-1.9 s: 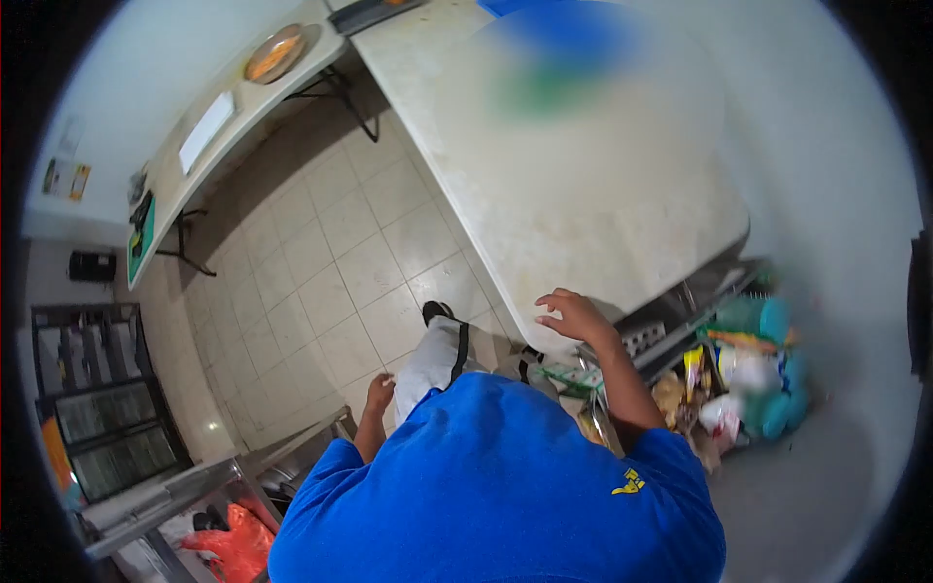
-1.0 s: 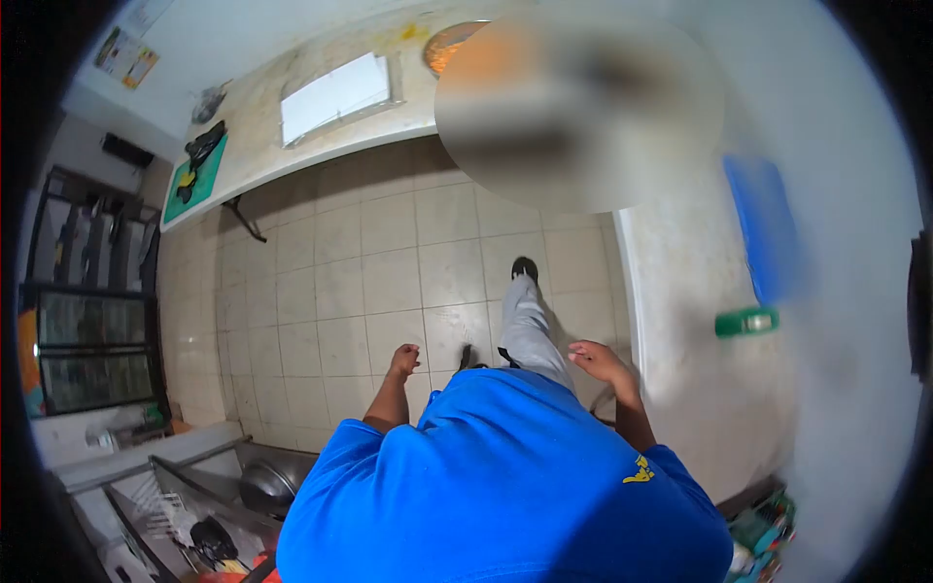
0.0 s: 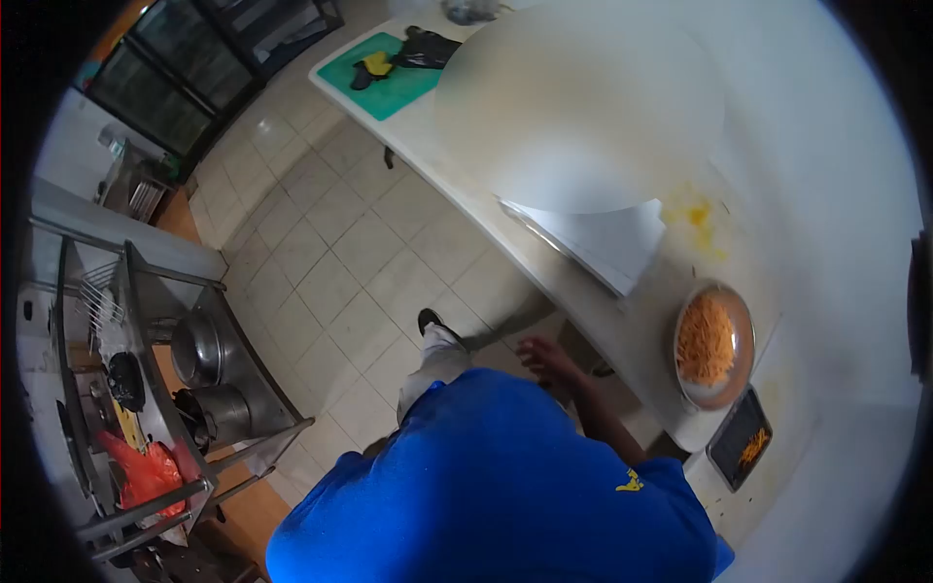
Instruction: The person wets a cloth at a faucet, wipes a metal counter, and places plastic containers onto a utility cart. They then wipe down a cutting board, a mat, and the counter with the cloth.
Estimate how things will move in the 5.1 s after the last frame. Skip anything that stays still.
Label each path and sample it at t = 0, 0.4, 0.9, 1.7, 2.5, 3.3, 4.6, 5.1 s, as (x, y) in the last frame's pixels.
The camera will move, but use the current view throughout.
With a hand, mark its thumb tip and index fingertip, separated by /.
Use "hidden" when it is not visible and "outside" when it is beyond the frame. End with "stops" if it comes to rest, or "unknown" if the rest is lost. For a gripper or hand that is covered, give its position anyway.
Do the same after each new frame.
green cutting board: (379, 77) (379, 77) (379, 77) (379, 77) (356, 62) (364, 70) (367, 69) (361, 57)
yellow and gray cloth: (373, 69) (373, 69) (373, 69) (388, 62) (407, 50) (417, 51) (308, 60) (359, 73)
black plastic bag: (426, 50) (426, 50) (435, 47) (563, 66) stops
left hand: (392, 432)/(392, 432) (315, 268)/(322, 266) (311, 321)/(315, 322) (260, 111)/(265, 106) (300, 73)/(305, 78) (309, 74)/(314, 76) (308, 79)/(314, 82) (313, 67)/(311, 59)
right hand: (529, 343)/(521, 340) (411, 209)/(413, 214) (400, 59)/(404, 49) (390, 66)/(398, 55) (397, 48)/(404, 49) (410, 46)/(416, 47) (321, 63)/(324, 65) (387, 50)/(392, 53)

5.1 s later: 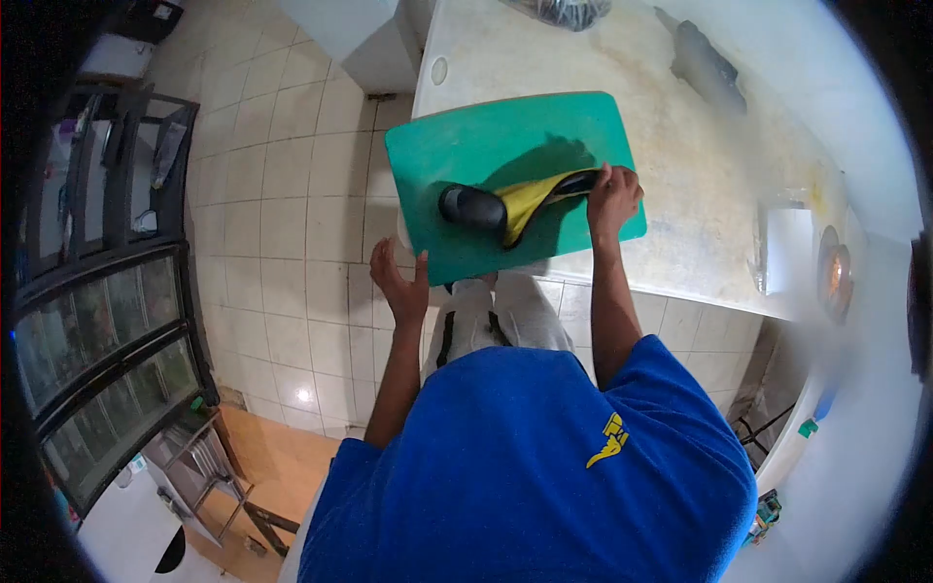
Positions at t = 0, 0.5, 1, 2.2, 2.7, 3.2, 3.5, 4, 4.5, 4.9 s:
green cutting board: (513, 182) (519, 180) (517, 180) (525, 186) (505, 197) (556, 192) (539, 179) (531, 188) (612, 187) (830, 241)
yellow and gray cloth: (513, 204) (598, 165) (704, 196) (679, 254) (670, 257) (675, 269) stops
left hand: (427, 255)/(391, 238) (432, 251)/(403, 248) (405, 265)/(400, 264) (419, 246)/(432, 239) (411, 244)/(425, 234) (462, 237)/(476, 219) (445, 212)/(452, 212) (438, 227)/(443, 226) (534, 228)/(497, 219) (871, 365)/(854, 365)
right hand: (595, 168)/(604, 170) (611, 190)/(620, 171) (756, 215)/(734, 186) (688, 248)/(693, 251) (648, 263)/(679, 261) (545, 402)/(546, 401) (529, 423)/(526, 421) (661, 355)/(657, 350) (717, 249)/(711, 243) (760, 269)/(754, 263)

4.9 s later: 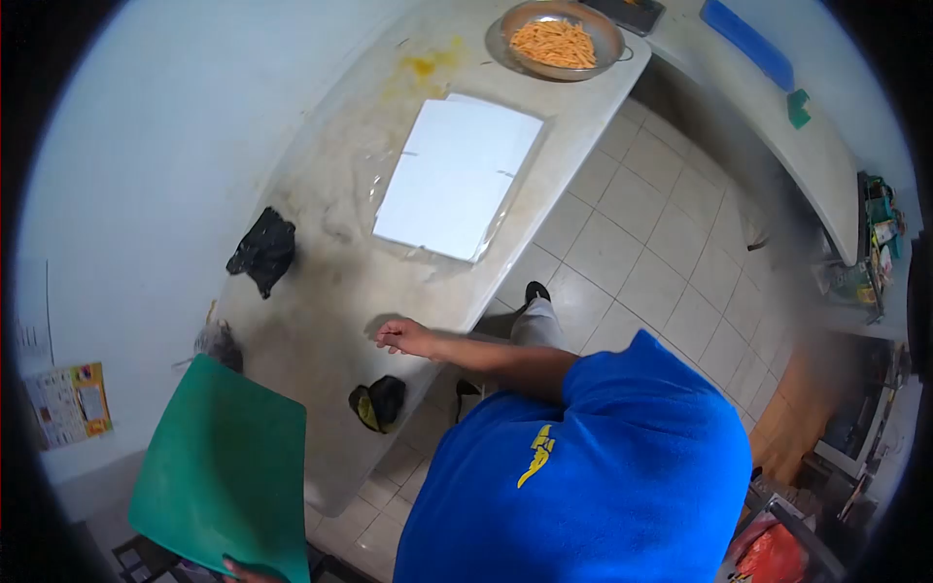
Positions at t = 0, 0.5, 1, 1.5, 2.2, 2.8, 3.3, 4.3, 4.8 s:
green cutting board: (223, 474) (432, 309) (710, 299) (837, 296) (840, 221) (838, 204) stops
left hand: (223, 562)/(227, 568) (292, 473)/(286, 450) (670, 340)/(640, 321) (826, 261)/(810, 253) (816, 177)/(804, 180) (824, 179)/(815, 175) (775, 284)/(770, 284) (666, 469)/(662, 467) (653, 450)/(653, 444)
right hand: (381, 335)/(377, 338) (588, 226)/(538, 256) (789, 281)/(748, 276) (862, 326)/(845, 315) (866, 262)/(851, 257) (859, 244)/(851, 247) (853, 212)/(848, 209) (592, 280)/(587, 281) (350, 482)/(346, 488)

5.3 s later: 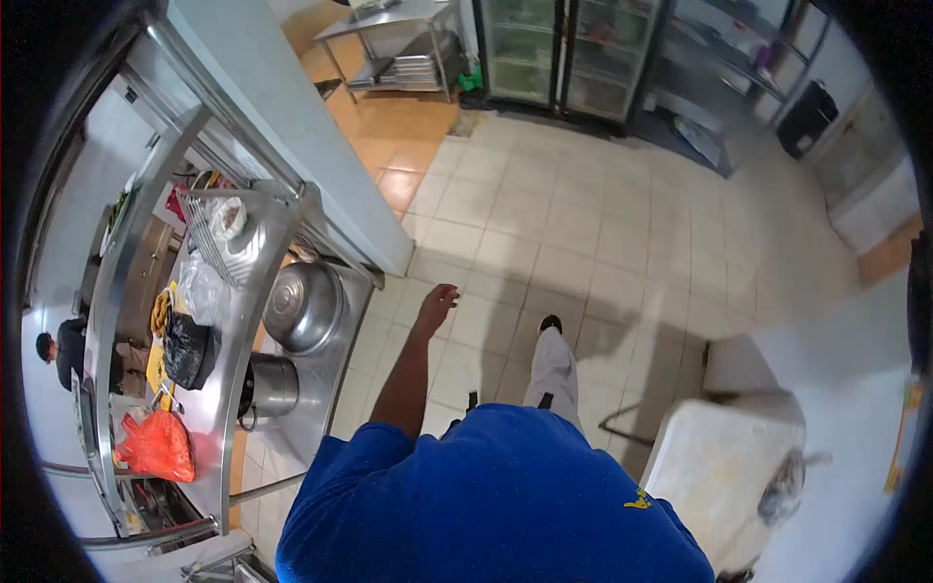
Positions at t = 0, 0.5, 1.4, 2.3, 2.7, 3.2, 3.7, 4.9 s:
yellow and gray cloth: (624, 579) (624, 579) (624, 579) (731, 251) (513, 63) (428, 43) (386, 31) (419, 8)
left hand: (453, 298)/(456, 295) (420, 362)/(423, 366) (524, 165)/(523, 169) (561, 169)/(567, 169) (506, 79)/(495, 59) (405, 53)/(399, 53) (369, 42)/(366, 41) (415, 11)/(416, 6)
right hand: (588, 450)/(586, 449) (651, 213)/(647, 216) (635, 548)/(638, 556) (745, 274)/(734, 271) (532, 64)/(538, 68) (446, 27)/(452, 33) (400, 24)/(401, 24) (421, 11)/(427, 6)

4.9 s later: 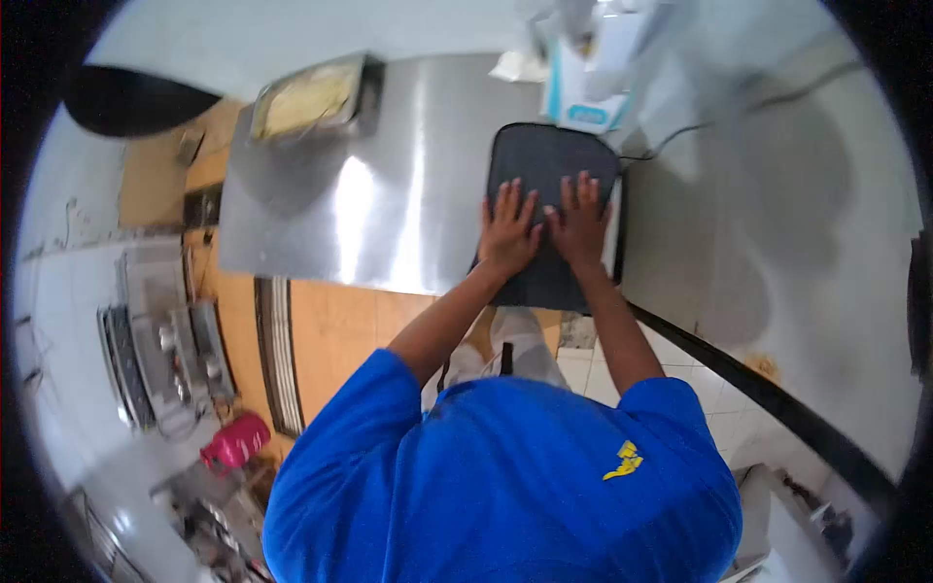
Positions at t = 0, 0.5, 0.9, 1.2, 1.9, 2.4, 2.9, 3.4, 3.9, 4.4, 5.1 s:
yellow and gray cloth: (550, 211) (508, 207) (338, 212) (269, 216) (220, 263) (186, 264) (286, 263) (349, 210) (433, 103) (435, 89) (457, 108)
left hand: (539, 226)/(533, 192) (502, 210)/(499, 179) (337, 217)/(338, 192) (273, 223)/(273, 203) (196, 277)/(198, 274) (163, 289)/(176, 274) (313, 276)/(315, 263) (305, 171)/(308, 163) (422, 105)/(412, 78) (426, 84)/(412, 63) (453, 105)/(456, 79)
right hand: (551, 210)/(569, 180) (506, 208)/(530, 184) (342, 215)/(361, 189) (279, 217)/(287, 193) (200, 277)/(202, 276) (205, 250)/(211, 253) (289, 277)/(291, 261) (434, 146)/(464, 153) (444, 100)/(464, 75) (437, 90)/(449, 68) (459, 115)/(477, 94)

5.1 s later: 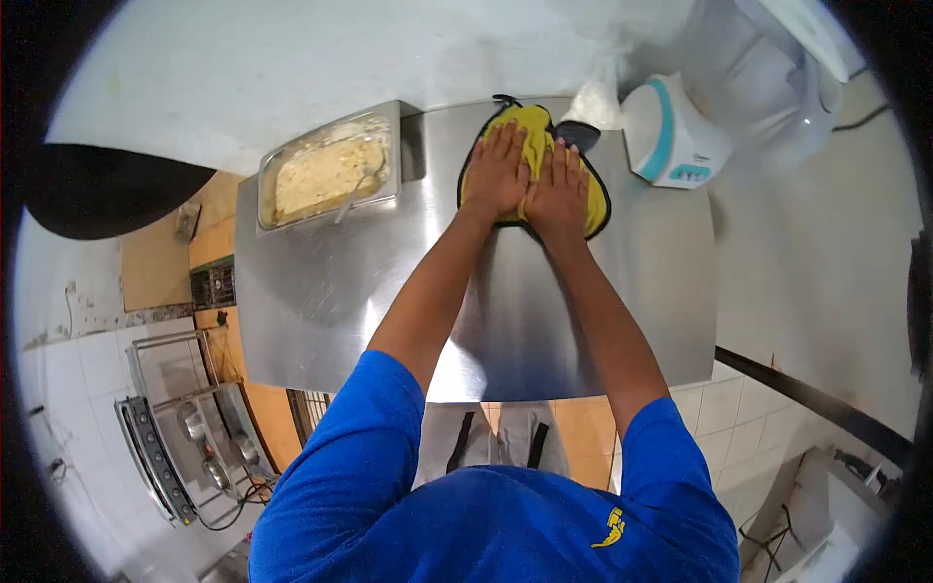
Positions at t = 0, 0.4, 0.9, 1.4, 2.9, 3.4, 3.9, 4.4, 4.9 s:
yellow and gray cloth: (534, 168) (459, 172) (415, 233) (340, 252) (215, 352) (217, 401) (225, 395) (241, 322) (305, 178)
metal pan of batter: (329, 168) (329, 168) (329, 168) (329, 168) (329, 168) (333, 176) (335, 178) (467, 210) (570, 314)
left hand: (523, 164)/(519, 130) (448, 168)/(434, 140) (410, 227)/(407, 195) (330, 247)/(329, 222) (211, 357)/(220, 349) (196, 414)/(203, 398) (197, 408)/(206, 392) (228, 321)/(225, 311) (318, 162)/(302, 152)
right hand: (535, 176)/(552, 148) (456, 177)/(463, 146) (410, 236)/(426, 209) (342, 249)/(357, 224) (214, 357)/(211, 345) (417, 168)/(421, 177) (392, 171)/(395, 175) (570, 308)/(582, 288) (599, 445)/(596, 450)

